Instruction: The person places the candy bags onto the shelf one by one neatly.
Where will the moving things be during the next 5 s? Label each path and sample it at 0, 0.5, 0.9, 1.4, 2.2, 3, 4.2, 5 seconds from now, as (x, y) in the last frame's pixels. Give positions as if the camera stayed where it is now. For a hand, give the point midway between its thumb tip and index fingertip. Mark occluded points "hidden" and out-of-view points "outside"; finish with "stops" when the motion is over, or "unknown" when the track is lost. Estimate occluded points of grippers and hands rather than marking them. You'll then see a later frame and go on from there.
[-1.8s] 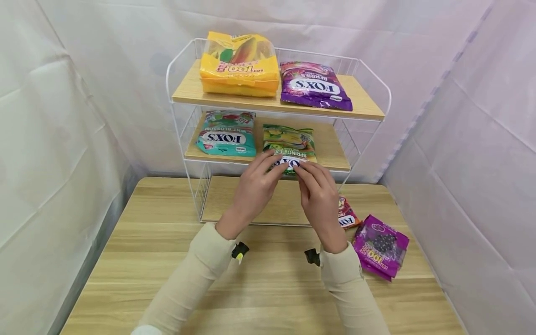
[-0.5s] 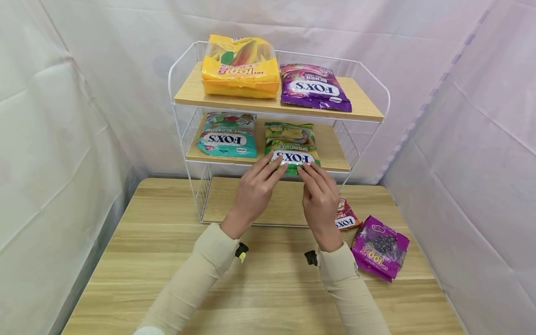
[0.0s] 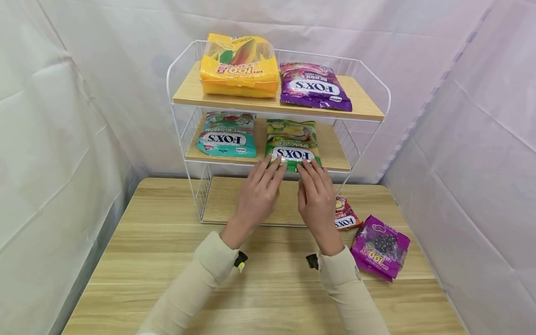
left hand: (282, 172) (283, 178) (285, 174) (285, 176) (285, 179) (304, 228) (314, 248) (316, 252)
right hand: (301, 174) (299, 179) (301, 173) (299, 176) (299, 179) (335, 218) (364, 240) (366, 241)

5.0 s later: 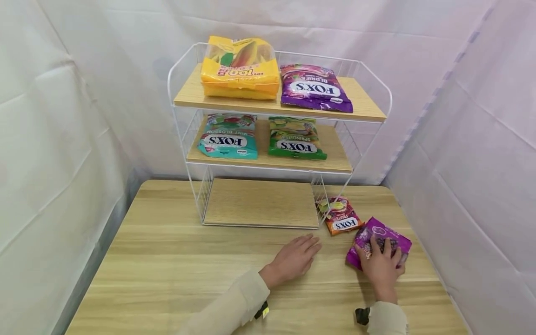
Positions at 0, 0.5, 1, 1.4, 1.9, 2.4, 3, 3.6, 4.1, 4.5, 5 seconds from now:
purple Lot 100 blackcurrant gummy bag: (379, 248) (369, 251) (362, 256) (356, 259) (352, 261) (346, 265) (334, 265) (332, 263) (328, 263) (314, 262) (302, 260)
left hand: (318, 254) (319, 256) (320, 255) (322, 259) (320, 255) (317, 253) (310, 242) (317, 249) (314, 248) (305, 243) (298, 240)
right hand: (368, 243) (356, 250) (347, 258) (340, 260) (334, 262) (328, 266) (308, 265) (357, 262) (351, 269) (339, 267) (326, 262)

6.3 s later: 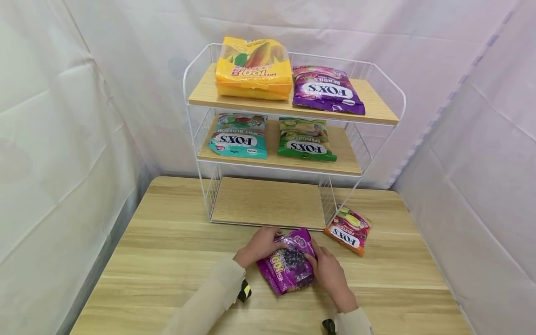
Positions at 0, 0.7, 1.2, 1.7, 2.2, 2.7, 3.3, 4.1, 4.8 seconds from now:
purple Lot 100 blackcurrant gummy bag: (290, 262) (294, 261) (293, 260) (288, 260) (284, 261) (278, 262) (276, 263) (276, 262) (271, 258)
left hand: (285, 241) (286, 240) (284, 240) (276, 245) (270, 249) (264, 256) (261, 259) (257, 254) (255, 252)
right hand: (310, 249) (326, 272) (314, 272) (308, 264) (303, 260) (296, 253) (294, 251) (296, 261) (283, 258)

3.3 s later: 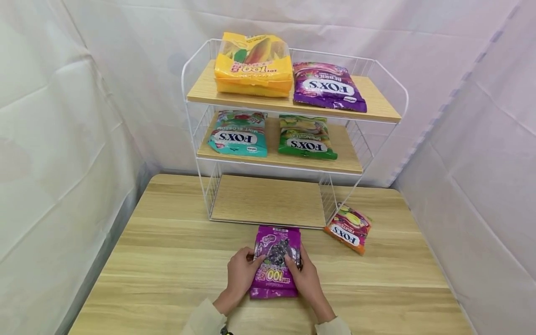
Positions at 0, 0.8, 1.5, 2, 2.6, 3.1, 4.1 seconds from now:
purple Lot 100 blackcurrant gummy bag: (276, 262) (276, 260) (271, 257) (255, 243) (242, 232) stops
left hand: (261, 257) (257, 253) (255, 250) (237, 237) (224, 226) (221, 224) (218, 246)
right hand: (294, 250) (296, 260) (283, 257) (266, 242) (253, 231) (251, 232) (252, 248)

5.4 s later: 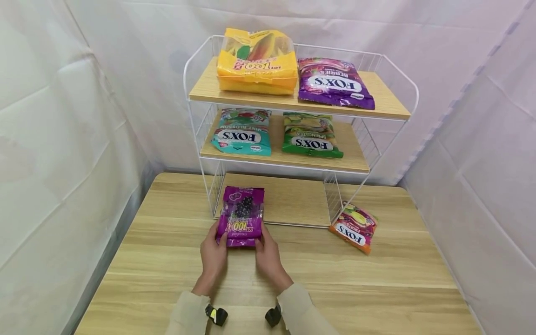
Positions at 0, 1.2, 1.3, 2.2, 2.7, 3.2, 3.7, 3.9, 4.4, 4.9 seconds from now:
purple Lot 100 blackcurrant gummy bag: (241, 216) (242, 209) (242, 209) (242, 207) (243, 199) (243, 199) (243, 199) (243, 197) stops
left hand: (221, 227) (219, 222) (219, 225) (233, 237) (233, 228) (234, 228) (237, 239) (236, 236) stops
right hand: (259, 230) (261, 224) (261, 225) (244, 242) (243, 236) (243, 236) (244, 237) (245, 236) (245, 232) (245, 231)

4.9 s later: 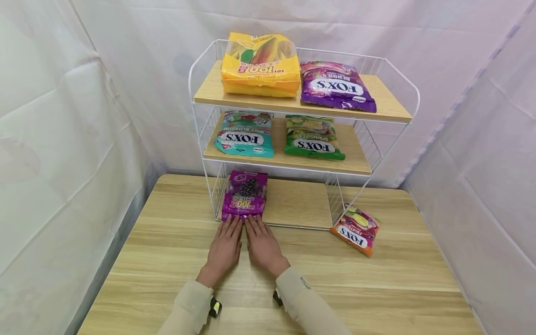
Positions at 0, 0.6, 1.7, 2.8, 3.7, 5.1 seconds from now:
red and orange Fox's candy bag: (357, 231) (357, 231) (357, 228) (352, 242) (344, 251) (334, 254)
left hand: (239, 233) (247, 240) (284, 259) (298, 264) (318, 260) (309, 261)
right hand: (247, 232) (275, 238) (345, 247) (333, 260) (319, 268) (347, 257)

